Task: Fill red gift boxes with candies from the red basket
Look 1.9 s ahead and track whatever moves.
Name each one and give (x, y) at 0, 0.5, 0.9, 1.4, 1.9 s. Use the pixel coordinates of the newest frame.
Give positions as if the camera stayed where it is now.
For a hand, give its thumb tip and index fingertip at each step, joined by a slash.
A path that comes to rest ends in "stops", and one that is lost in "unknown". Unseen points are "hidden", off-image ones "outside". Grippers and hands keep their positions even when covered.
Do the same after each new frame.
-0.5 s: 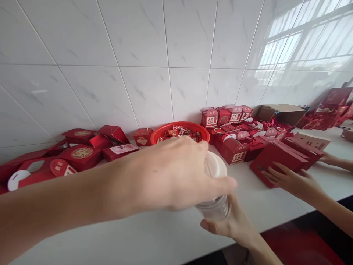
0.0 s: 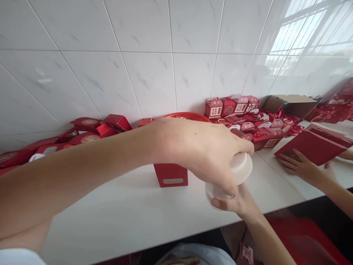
clear plastic bottle: (220, 194) (226, 186) (225, 197) (226, 199) (229, 208)
cream bottle lid with clear infuser tube: (240, 166) (244, 155) (241, 173) (242, 167) (238, 178)
left hand: (275, 144)/(265, 147) (254, 173)/(242, 158) (257, 165)/(275, 159) (243, 187)/(239, 160) (246, 199)/(253, 166)
right hand: (211, 199)/(205, 173) (213, 195)/(214, 179) (216, 212)/(209, 170) (215, 214)/(208, 180) (215, 214)/(211, 177)

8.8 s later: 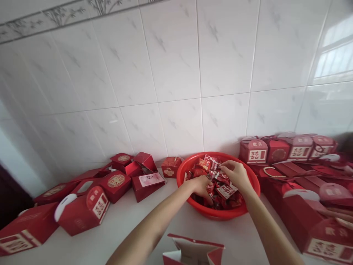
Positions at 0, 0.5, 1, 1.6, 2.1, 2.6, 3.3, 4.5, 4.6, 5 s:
large red illustrated candy packet: hidden hidden hidden hidden hidden (222, 169) (227, 167) stops
left hand: (212, 205)/(206, 192) (215, 182)/(212, 173) (216, 183)/(215, 168) (218, 180)/(214, 157) (216, 171)/(218, 164) (215, 166)/(214, 172) (217, 199)/(218, 198) (211, 205)/(219, 200) (210, 204)/(219, 199) (209, 184)/(215, 180)
right hand: (220, 166)/(218, 167) (218, 164)/(218, 167) (211, 171)/(214, 168) (212, 172)/(210, 171) (214, 165)/(219, 169) (220, 160)/(224, 164) (231, 153)/(236, 163) (228, 157)/(232, 157) (229, 157)/(233, 157) (231, 161)/(235, 159)

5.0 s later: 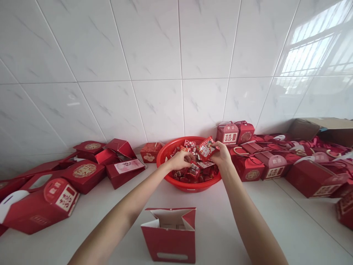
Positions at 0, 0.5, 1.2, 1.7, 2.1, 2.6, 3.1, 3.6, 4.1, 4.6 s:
red plastic candy basket: (192, 164) (192, 164) (192, 164) (192, 164) (188, 164) (185, 167) (190, 157) (190, 152) stops
open red gift box with window slot: (170, 236) (170, 236) (170, 236) (170, 236) (170, 236) (174, 245) (172, 241) (172, 237) (174, 233) (174, 233)
large red illustrated candy packet: (206, 148) (208, 146) (210, 144) (214, 145) (210, 148) (206, 151) (206, 151) (206, 151) (207, 147) (211, 144)
left hand: (189, 166)/(195, 162) (187, 156)/(192, 151) (181, 153)/(186, 152) (191, 186)/(201, 179) (194, 189)/(197, 180) (194, 183)/(196, 181) (197, 178)/(199, 174) (197, 172)/(200, 168) (195, 168)/(196, 170) (203, 171)/(200, 167)
right hand: (209, 144)/(212, 142) (209, 143)/(211, 140) (209, 140)/(212, 139) (213, 141)/(216, 140) (209, 143)/(213, 142) (203, 145)/(208, 144) (205, 145)/(208, 145) (203, 146)/(207, 145) (206, 142)/(209, 142) (214, 138)/(217, 141)

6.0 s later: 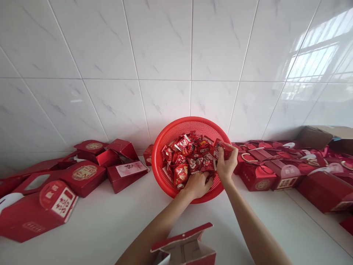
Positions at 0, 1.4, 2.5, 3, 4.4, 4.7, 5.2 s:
large red illustrated candy packet: (222, 150) (218, 149) (207, 156) (208, 154) (213, 155) (212, 155) (218, 150)
small dark red candy packet: hidden (198, 166) (189, 153) (190, 153) (192, 153) (194, 152) (190, 151)
left hand: (211, 178)/(210, 180) (200, 163)/(200, 171) (190, 148)/(191, 152) (190, 149)/(189, 150) (192, 154)/(190, 146) (195, 155)/(190, 145) (198, 155)/(195, 145)
right hand: (222, 147)/(224, 146) (221, 144)/(221, 144) (201, 154)/(205, 149) (202, 154)/(207, 149) (207, 150)/(212, 149) (206, 151)/(211, 150) (217, 144)/(220, 144)

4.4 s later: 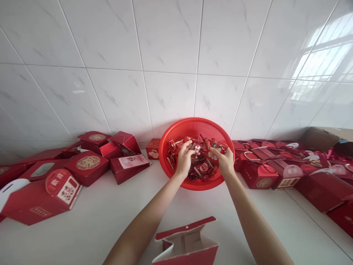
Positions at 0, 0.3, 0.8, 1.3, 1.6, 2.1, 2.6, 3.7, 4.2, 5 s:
red plastic candy basket: (196, 153) (197, 153) (196, 156) (199, 167) stops
large red illustrated candy packet: (216, 152) (215, 151) (222, 147) (221, 143) (220, 143) (221, 143) (220, 143) (231, 142) stops
small dark red candy packet: (195, 149) (197, 148) (194, 147) (206, 140) (206, 139) (206, 139) (206, 141) (197, 171) hidden hidden
small red and white wrapped candy: hidden hidden hidden hidden hidden hidden hidden hidden (198, 159) (191, 150)
left hand: (195, 150)/(193, 141) (198, 150)/(194, 140) (201, 150)/(198, 141) (207, 146)/(203, 133) (207, 144)/(200, 131) (207, 144)/(200, 131) (204, 145)/(205, 139) (195, 180)/(202, 172) (198, 165)/(200, 162) (192, 144)/(190, 148)
right hand: (210, 146)/(215, 145) (209, 147)/(214, 147) (221, 141)/(224, 141) (218, 136)/(219, 135) (217, 137)/(216, 132) (215, 138)/(214, 136) (217, 138)/(216, 136) (232, 143)/(240, 140) (230, 133)/(233, 132) (232, 133)/(234, 131)

